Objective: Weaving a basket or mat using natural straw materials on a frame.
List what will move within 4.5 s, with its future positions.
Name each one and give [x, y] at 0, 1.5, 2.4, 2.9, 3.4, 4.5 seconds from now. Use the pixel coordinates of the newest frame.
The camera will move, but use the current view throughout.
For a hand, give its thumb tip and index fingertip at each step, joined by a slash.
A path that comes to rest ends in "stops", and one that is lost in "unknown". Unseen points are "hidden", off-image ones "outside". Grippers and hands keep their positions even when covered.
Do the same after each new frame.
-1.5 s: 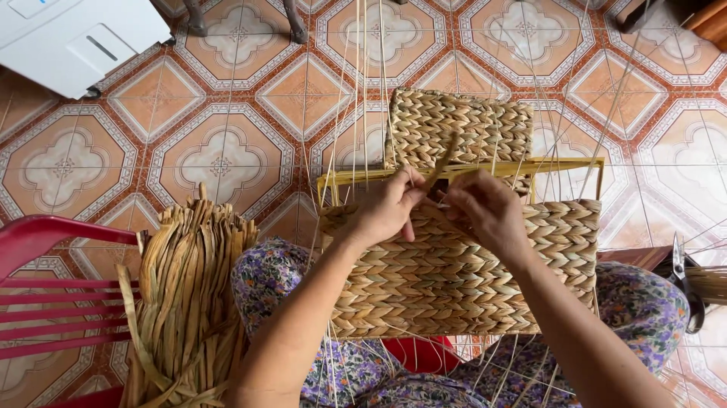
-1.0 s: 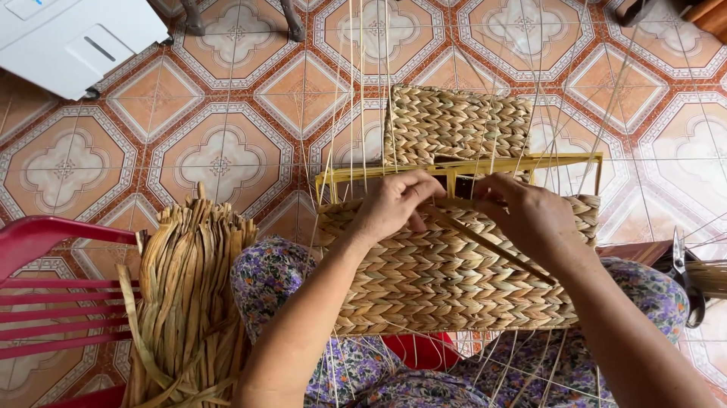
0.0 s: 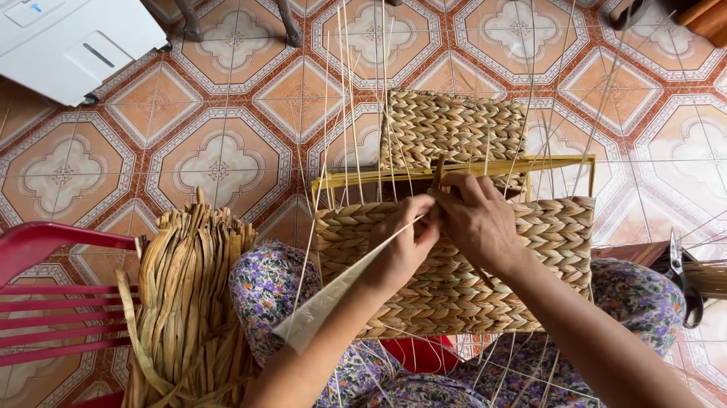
short brown straw strand: [468, 256] [489, 213] [480, 190] [476, 251] [498, 235] [498, 235]
left hand: [440, 221]/[432, 209] [436, 204]/[434, 183] [458, 200]/[455, 192] [467, 203]/[474, 193] [290, 199]/[293, 181] [154, 296]/[149, 296]
right hand: [439, 211]/[436, 189] [529, 209]/[531, 206] [482, 196]/[481, 187] [499, 204]/[505, 189] [567, 214]/[561, 206] [605, 227]/[595, 221]

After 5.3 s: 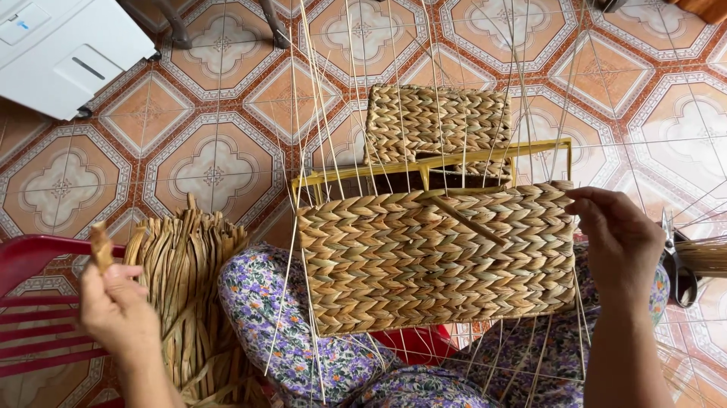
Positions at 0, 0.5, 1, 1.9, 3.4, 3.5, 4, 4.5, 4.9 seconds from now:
short brown straw strand: [468, 220] [468, 220] [468, 220] [468, 220] [485, 189] [492, 183] [483, 184] stops
long flat dried straw strand: [119, 306] [471, 284] [600, 246] [513, 197] [522, 205] [518, 205] [526, 217] stops
left hand: [124, 265]/[128, 259] [456, 276]/[455, 266] [445, 187]/[440, 176] [445, 203]/[445, 193] [457, 175]/[457, 181] [463, 179]/[466, 179] [376, 179]/[379, 153] [158, 305]/[149, 307] [127, 286]/[130, 284]
right hand: [579, 205]/[573, 195] [548, 270]/[536, 259] unknown

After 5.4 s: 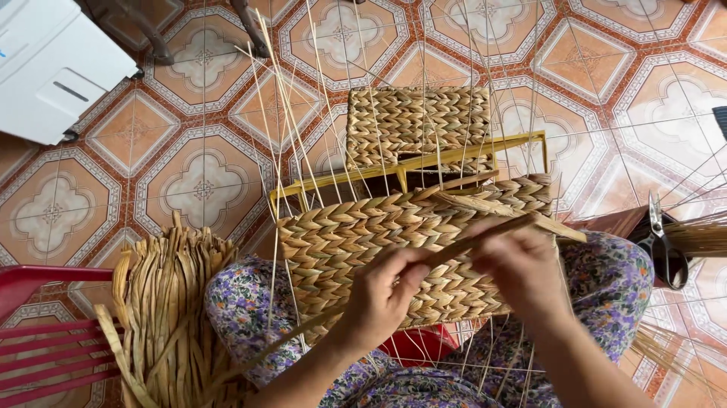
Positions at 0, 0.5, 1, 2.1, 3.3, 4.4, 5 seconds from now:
long flat dried straw strand: [505, 211] [505, 211] [384, 266] [513, 186] [513, 165] [512, 196] [572, 187]
long dried straw strand: [398, 275] [439, 192] [471, 186] [493, 199] [491, 197] [498, 187] [591, 137]
left hand: [419, 264]/[423, 260] [437, 194]/[435, 181] [438, 197]/[434, 193] [445, 183]/[449, 174] [459, 183]/[458, 180] [467, 168]/[461, 163] [472, 175]/[468, 177]
right hand: [499, 241]/[490, 234] [677, 148]/[669, 137] [471, 181]/[463, 169] [472, 213]/[473, 191] [564, 175]/[542, 179] [492, 201]/[497, 196] [553, 182]/[551, 168]

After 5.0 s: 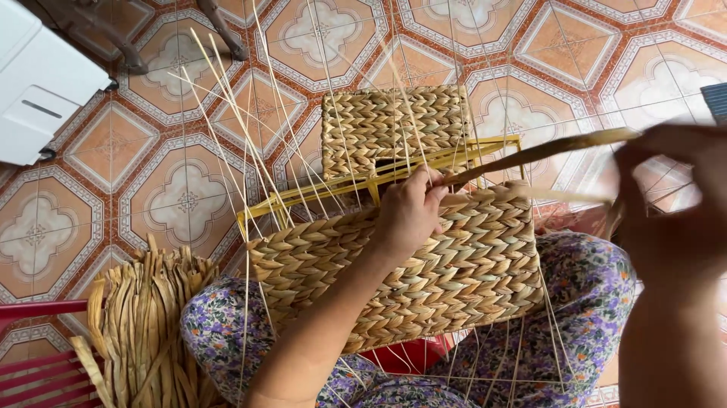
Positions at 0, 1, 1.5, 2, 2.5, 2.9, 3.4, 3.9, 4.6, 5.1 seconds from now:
long flat dried straw strand: [545, 194] [499, 232] [509, 230] [490, 203] [533, 151] [586, 126] [546, 187] [555, 186] [520, 213] [530, 226]
long dried straw strand: [557, 146] [494, 193] [503, 199] [502, 197] [483, 201] [486, 210] [499, 217] [500, 221] [494, 149] [544, 159]
left hand: [444, 186]/[440, 188] [447, 191]/[445, 193] [447, 184]/[450, 180] [459, 199]/[459, 177] [446, 197]/[451, 193] [456, 187]/[457, 183] [466, 186]/[468, 184] [460, 191]/[460, 167] [470, 192]/[469, 188] [469, 185]/[467, 180]
right hand: [518, 198]/[515, 184] [553, 169]/[528, 173] [499, 198]/[531, 199] [509, 207]/[510, 201] [467, 181]/[466, 178] [550, 153]/[529, 161] [531, 187]/[542, 186] [505, 235]/[510, 221] [483, 180]/[488, 183] [565, 162]/[552, 163]

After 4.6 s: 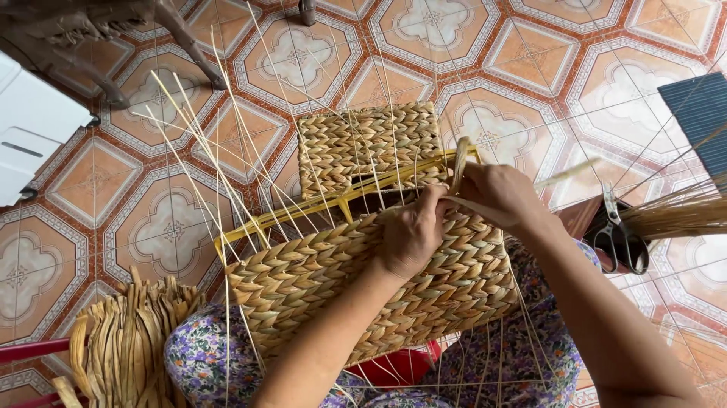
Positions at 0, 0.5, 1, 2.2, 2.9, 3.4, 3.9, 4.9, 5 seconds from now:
long flat dried straw strand: [494, 213] [505, 225] [501, 223] [483, 195] [484, 200] [482, 199] [490, 184] [506, 200] [507, 199]
long dried straw strand: [463, 153] [512, 160] [498, 177] [495, 122] [495, 177] [514, 179] [526, 153] [487, 140] [518, 125]
left hand: [442, 196]/[441, 193] [442, 189]/[440, 184] [447, 190]/[449, 182] [452, 187]/[447, 191] [455, 186]/[459, 171] [435, 183]/[436, 174] [475, 201]/[465, 188] [460, 180]/[458, 182] [457, 179]/[459, 176]
right hand: [457, 184]/[463, 186] [533, 161]/[521, 163] [503, 180]/[491, 157] [468, 191]/[464, 183] [497, 173]/[487, 155] [515, 186]/[515, 180] [513, 172]/[521, 164] [469, 167]/[461, 169] [470, 168]/[465, 169]

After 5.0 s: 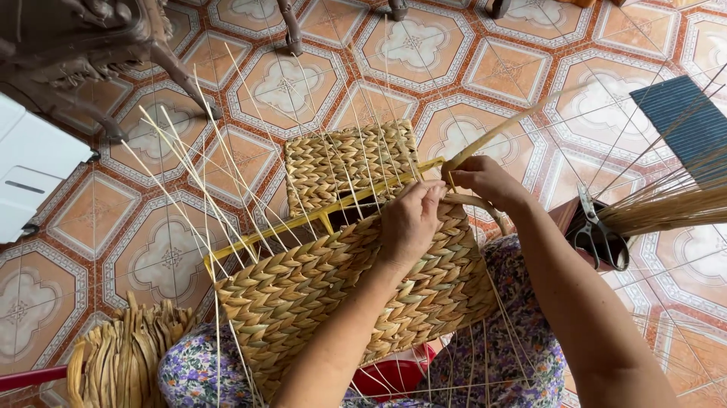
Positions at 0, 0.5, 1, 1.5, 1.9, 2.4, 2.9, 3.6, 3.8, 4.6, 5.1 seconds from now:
long dried straw strand: [494, 134] [382, 192] [519, 171] [529, 172] [552, 176] [581, 200] [524, 234] stops
thin pale reed stick: hidden hidden hidden [445, 354] [451, 332] [345, 285] [398, 276] [435, 297] [424, 267] [354, 207] [393, 189]
left hand: [436, 187]/[439, 185] [368, 214]/[372, 195] [340, 267]/[349, 258] [476, 394]/[452, 363] [420, 337]/[435, 333] [338, 284]/[352, 265] [382, 264]/[394, 243] [389, 266]/[408, 264] [410, 273]/[431, 271] [344, 209]/[355, 200] [405, 208]/[408, 191]
right hand: [452, 176]/[448, 178] [472, 165]/[457, 161] [540, 137]/[521, 135] [531, 152]/[526, 153] [573, 148]/[571, 139] [566, 232]/[602, 209] [453, 328]/[442, 301] [483, 299]/[467, 305] [437, 306]/[428, 310] [456, 272]/[455, 273] [663, 204]/[658, 208]

